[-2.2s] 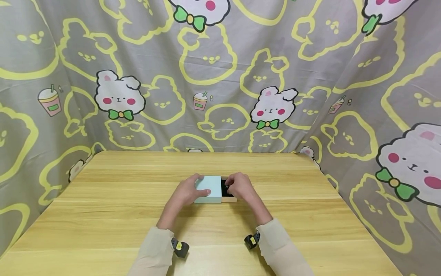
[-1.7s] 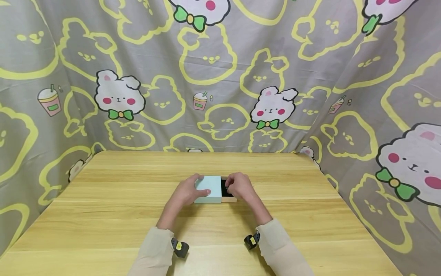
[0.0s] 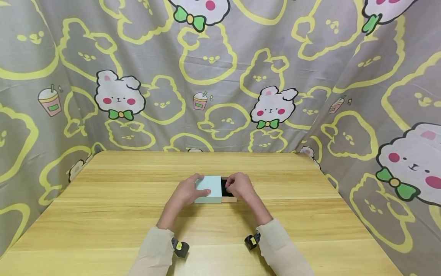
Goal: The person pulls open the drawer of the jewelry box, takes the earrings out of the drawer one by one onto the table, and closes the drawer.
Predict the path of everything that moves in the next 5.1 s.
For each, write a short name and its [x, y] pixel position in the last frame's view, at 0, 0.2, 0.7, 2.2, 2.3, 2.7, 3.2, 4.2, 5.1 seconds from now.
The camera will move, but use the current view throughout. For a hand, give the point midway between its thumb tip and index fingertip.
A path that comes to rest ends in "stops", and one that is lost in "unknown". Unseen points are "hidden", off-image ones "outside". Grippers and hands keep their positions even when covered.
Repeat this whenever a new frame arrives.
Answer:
small earring: hidden hidden [231, 185] [250, 184] [251, 185] [253, 185] stops
right hand: [228, 190] [227, 190] [232, 185] [252, 183] [253, 183] [256, 186] [256, 187] stops

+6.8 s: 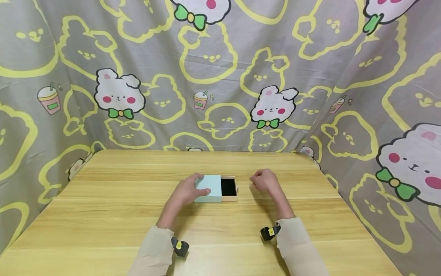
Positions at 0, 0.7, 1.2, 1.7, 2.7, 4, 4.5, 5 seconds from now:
right hand: [253, 180] [242, 183] [236, 184] [236, 186] [232, 185] [222, 185] stops

